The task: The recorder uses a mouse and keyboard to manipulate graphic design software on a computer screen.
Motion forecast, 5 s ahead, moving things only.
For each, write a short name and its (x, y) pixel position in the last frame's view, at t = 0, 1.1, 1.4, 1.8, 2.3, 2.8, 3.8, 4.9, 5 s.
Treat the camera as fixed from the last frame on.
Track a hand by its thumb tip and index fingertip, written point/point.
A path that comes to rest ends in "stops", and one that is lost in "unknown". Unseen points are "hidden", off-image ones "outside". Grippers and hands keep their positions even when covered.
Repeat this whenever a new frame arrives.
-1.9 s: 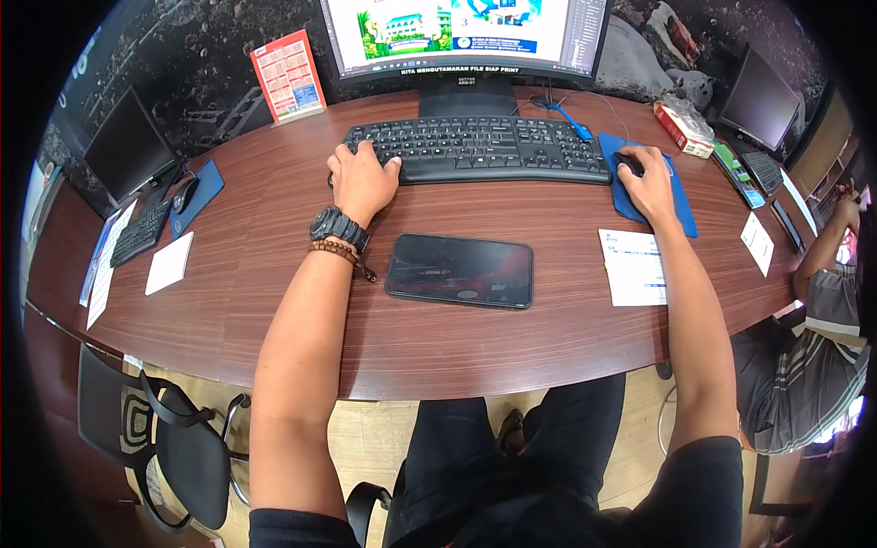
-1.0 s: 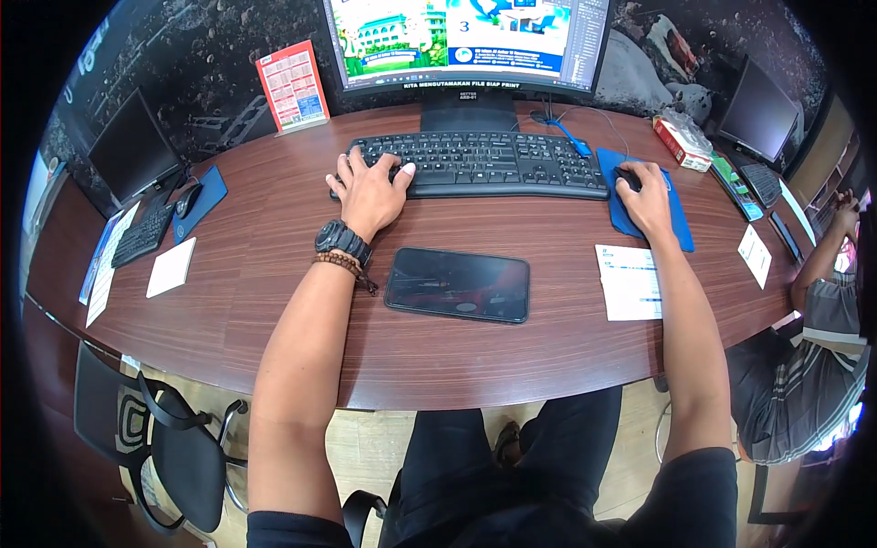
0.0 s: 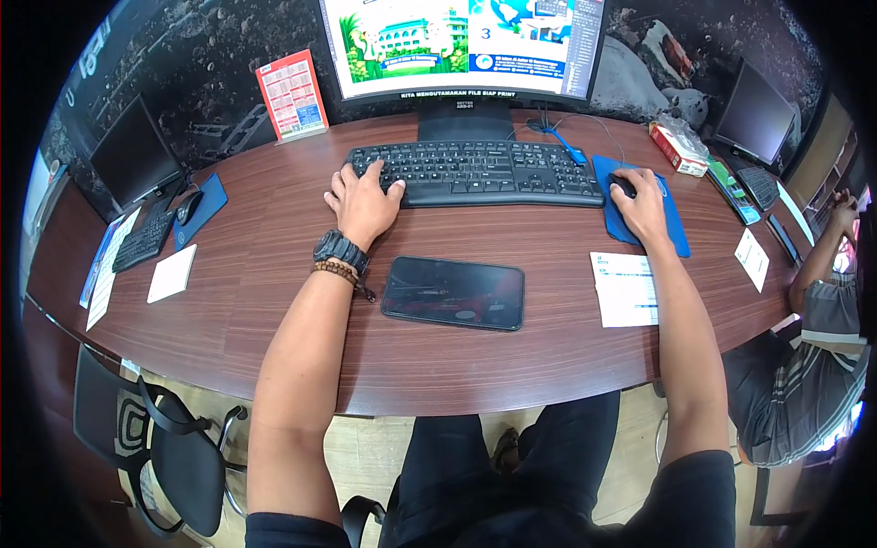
left hand: (400, 186)/(377, 163) (402, 179)/(380, 172) (401, 181)/(373, 163) (427, 195)/(423, 174) (420, 185)/(401, 161) unknown

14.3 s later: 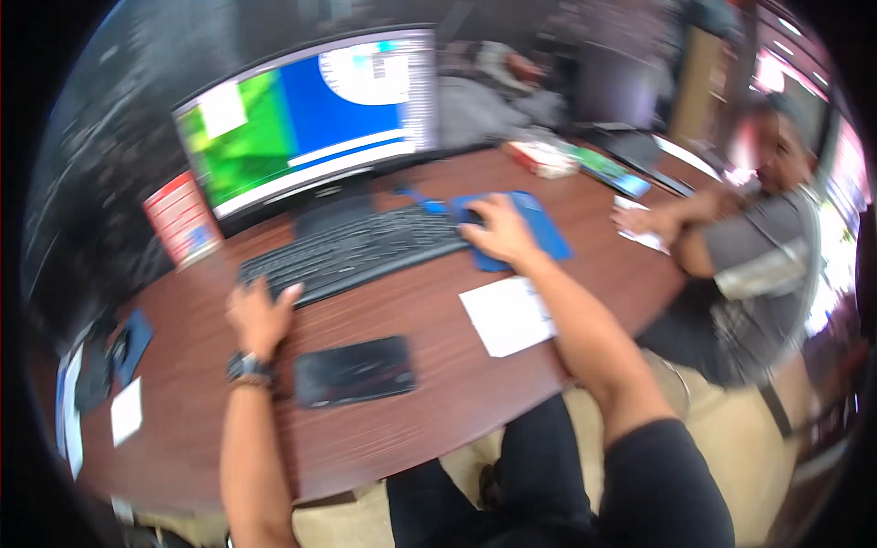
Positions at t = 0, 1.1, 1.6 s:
black computer mouse: (478, 219) (458, 220) (477, 217)

